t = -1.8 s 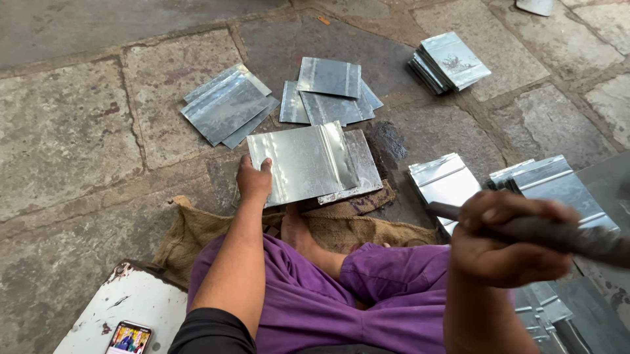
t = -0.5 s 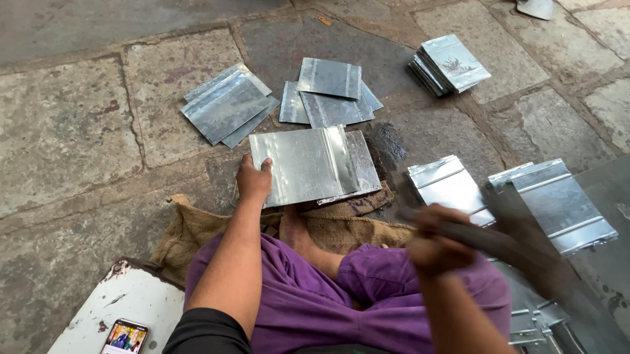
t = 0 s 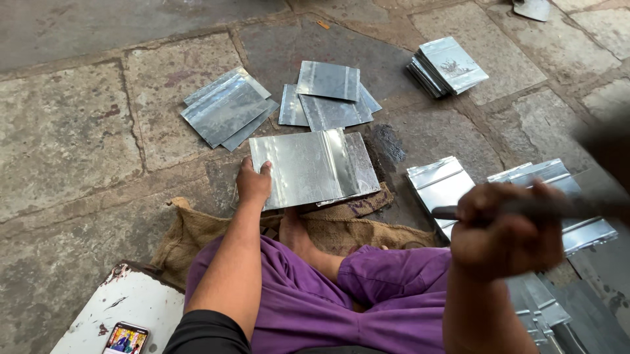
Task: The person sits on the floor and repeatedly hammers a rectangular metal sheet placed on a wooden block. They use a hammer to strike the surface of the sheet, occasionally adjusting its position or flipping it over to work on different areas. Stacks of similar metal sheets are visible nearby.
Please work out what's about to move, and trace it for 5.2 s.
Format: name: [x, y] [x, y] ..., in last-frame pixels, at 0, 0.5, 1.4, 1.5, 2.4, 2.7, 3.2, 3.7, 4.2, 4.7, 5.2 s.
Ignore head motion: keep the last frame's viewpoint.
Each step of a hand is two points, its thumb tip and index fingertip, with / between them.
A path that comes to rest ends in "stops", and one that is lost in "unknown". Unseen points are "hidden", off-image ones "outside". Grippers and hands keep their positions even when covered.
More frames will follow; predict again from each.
metal hammer: [576, 207] [477, 134] [382, 188] [359, 182] [548, 167] [361, 183] [396, 185] [508, 225] [552, 177] [425, 130] [378, 157]
rectangular metal sheet: [303, 168] [303, 166] [304, 172] [305, 170] [308, 174] [309, 174] stops
right hand: [486, 215]/[481, 187] [436, 176]/[431, 166] [373, 204]/[372, 194] [364, 203]/[362, 197] [481, 194]/[469, 182] [371, 202]/[370, 193] [384, 201]/[382, 191] [432, 206]/[428, 193] [480, 202]/[467, 180] [427, 172]/[417, 166] [380, 181]/[379, 175]

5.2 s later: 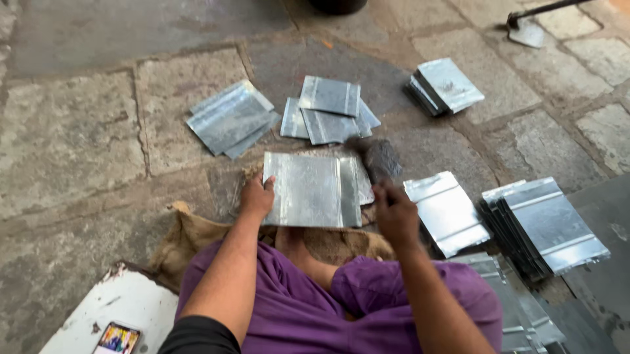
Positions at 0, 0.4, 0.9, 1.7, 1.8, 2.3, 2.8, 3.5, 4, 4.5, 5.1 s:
metal hammer: [376, 169] [402, 190] [537, 193] [357, 191] [372, 172] [357, 190] [416, 187] [360, 179] [364, 175] [381, 169] [429, 180]
rectangular metal sheet: [311, 190] [313, 194] [312, 194] [312, 195] [313, 198] [314, 198] [314, 199] [312, 204] [311, 199] [312, 195] [328, 189]
left hand: [273, 179]/[269, 174] [274, 180]/[270, 175] [274, 180]/[270, 177] [274, 180]/[271, 178] [273, 181]/[270, 179] [275, 182]/[272, 180] [274, 182]/[273, 181] [273, 184]/[271, 182] [267, 186]/[261, 182] [273, 184]/[265, 179] [291, 192]/[297, 176]
right hand: [377, 192]/[377, 187] [390, 201]/[387, 200] [467, 193]/[458, 181] [368, 201]/[373, 195] [377, 192]/[378, 189] [375, 200]/[375, 199] [404, 197]/[395, 193] [367, 194]/[369, 190] [368, 192]/[369, 196] [383, 187]/[380, 187] [422, 194]/[418, 198]

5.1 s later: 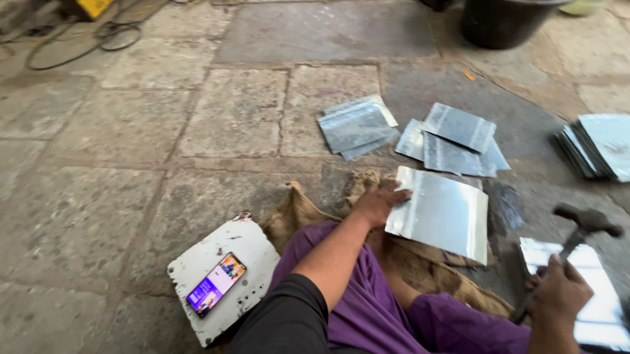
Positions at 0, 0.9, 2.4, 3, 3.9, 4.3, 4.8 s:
metal hammer: [571, 244] [503, 241] [481, 241] [511, 234] outside [529, 227] [478, 240]
rectangular metal sheet: [439, 212] [445, 220] [419, 188] [418, 189] [420, 195] stops
left hand: [400, 202]/[410, 190] [418, 213]/[394, 195] [399, 183]/[370, 180] [398, 181]/[370, 176] [400, 185]/[371, 178] stops
right hand: [554, 256]/[547, 260] [491, 254]/[492, 255] [486, 265]/[495, 252] [503, 265]/[499, 263] outside [533, 263]/[527, 257] [486, 269]/[482, 272]

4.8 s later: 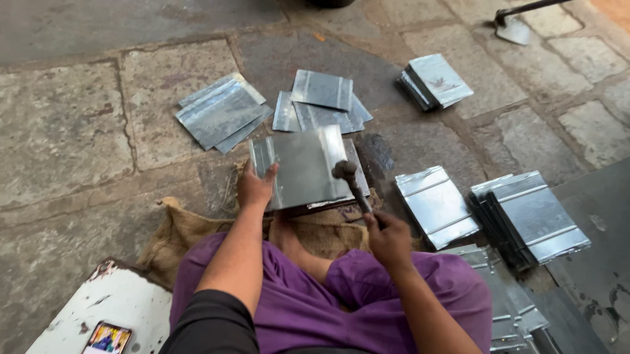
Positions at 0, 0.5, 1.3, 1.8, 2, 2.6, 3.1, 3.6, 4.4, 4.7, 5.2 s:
metal hammer: [358, 194] [376, 198] [385, 172] [357, 194] [388, 162] [396, 152] [375, 173] [378, 184] [382, 146] [490, 196] [510, 128]
rectangular metal sheet: [300, 167] [306, 172] [307, 176] [307, 171] [307, 176] [310, 179] stops
left hand: [280, 167]/[249, 161] [282, 168]/[258, 164] [282, 170]/[260, 164] [283, 170]/[257, 162] [280, 170]/[261, 168] [283, 175]/[261, 165] [282, 173]/[252, 165] [282, 177]/[259, 167] [280, 177]/[263, 173] [280, 179]/[261, 176] [291, 184]/[256, 173]
right hand: [370, 217]/[368, 220] [376, 226]/[375, 224] [391, 205]/[388, 200] [371, 215]/[371, 212] [400, 193]/[395, 187] [403, 190]/[400, 180] [377, 197]/[378, 193] [380, 204]/[383, 190] [388, 181]/[390, 175] [427, 194]/[425, 177] [468, 174]/[462, 156]

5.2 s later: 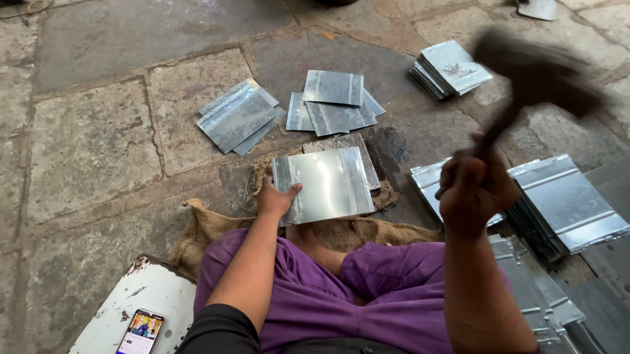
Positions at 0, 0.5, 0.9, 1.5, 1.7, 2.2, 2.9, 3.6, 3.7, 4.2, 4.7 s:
metal hammer: [507, 118] [420, 127] [366, 172] [363, 166] [382, 138] [385, 134] [388, 176] [365, 186] [377, 178] [378, 199] [375, 199]
rectangular metal sheet: [322, 185] [319, 190] [319, 192] [319, 194] [320, 197] [319, 193] [317, 186] [312, 184] [311, 181] [304, 179] [300, 173]
left hand: [300, 187]/[267, 179] [299, 192]/[260, 175] [300, 192]/[261, 174] [301, 196]/[262, 177] [300, 195]/[262, 178] [298, 191]/[262, 177] [292, 185]/[275, 180] [285, 183]/[268, 183] [284, 182]/[267, 183] [276, 175]/[259, 176] [273, 175]/[261, 179]
right hand: [467, 168]/[461, 150] [418, 167]/[414, 157] [375, 191]/[376, 185] [373, 184]/[375, 178] [389, 173]/[385, 165] [396, 165]/[393, 163] [384, 198]/[384, 187] [377, 207]/[379, 197] [382, 210]/[384, 201] [397, 223]/[396, 213] [385, 226]/[384, 225]

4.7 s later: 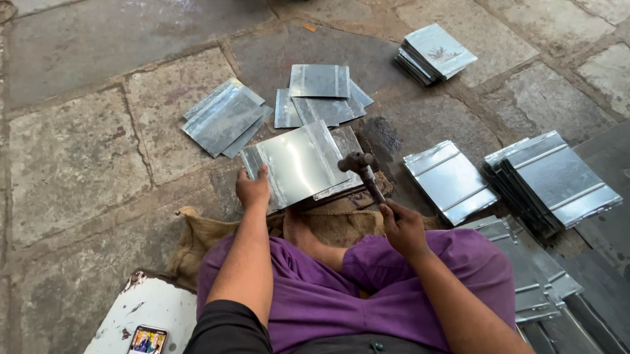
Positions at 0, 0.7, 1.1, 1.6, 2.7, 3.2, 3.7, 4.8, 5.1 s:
metal hammer: [370, 184] [405, 159] [404, 137] [379, 133] [367, 182] [366, 182] [360, 181] stops
rectangular metal sheet: [293, 165] [295, 172] [298, 173] [299, 176] [304, 81] [323, 112] stops
left hand: [265, 169]/[254, 174] [266, 168]/[240, 165] [269, 170]/[248, 165] [270, 172]/[246, 168] [251, 84]/[267, 91] [272, 179]/[259, 175] [271, 186]/[263, 180] [262, 175]/[259, 176] [263, 174]/[257, 172]
right hand: [381, 210]/[381, 209] [402, 185]/[396, 185] [402, 174]/[399, 158] [381, 166]/[379, 166] [362, 200]/[373, 178] [366, 189]/[374, 178] [384, 181]/[390, 173] [486, 179]/[488, 189] [485, 183]/[483, 191]

